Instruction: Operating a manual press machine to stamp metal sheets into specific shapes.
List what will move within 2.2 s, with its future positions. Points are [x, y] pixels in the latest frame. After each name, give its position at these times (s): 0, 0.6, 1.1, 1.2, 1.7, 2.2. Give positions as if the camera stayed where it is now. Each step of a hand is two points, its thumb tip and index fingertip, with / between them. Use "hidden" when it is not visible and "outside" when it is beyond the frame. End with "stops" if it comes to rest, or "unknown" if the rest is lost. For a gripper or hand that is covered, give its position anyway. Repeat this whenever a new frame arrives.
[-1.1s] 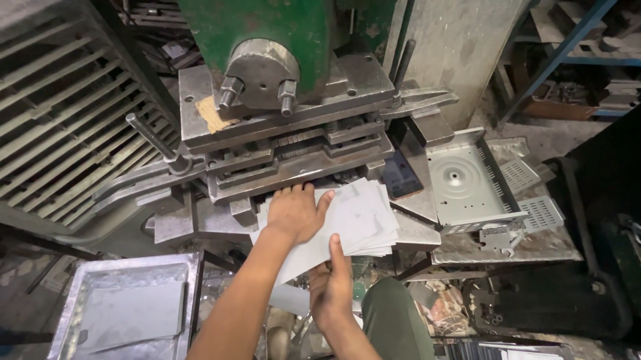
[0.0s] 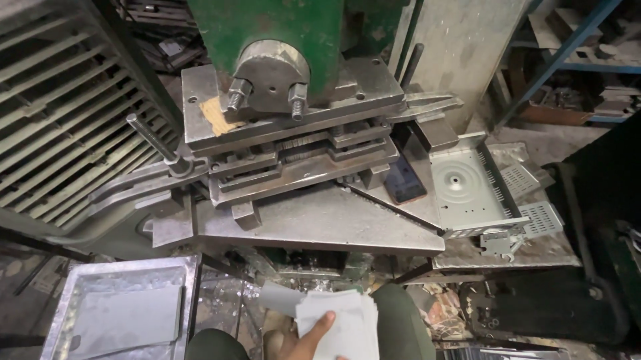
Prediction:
stack of gray metal sheets: [340, 330] [364, 199] [366, 217] [367, 219] [376, 208] [374, 208]
left hand: [327, 320]/[305, 315] [314, 206]/[319, 205] [349, 241]/[305, 191] [352, 240]/[316, 187] [352, 228]/[322, 188] [351, 222]/[325, 194]

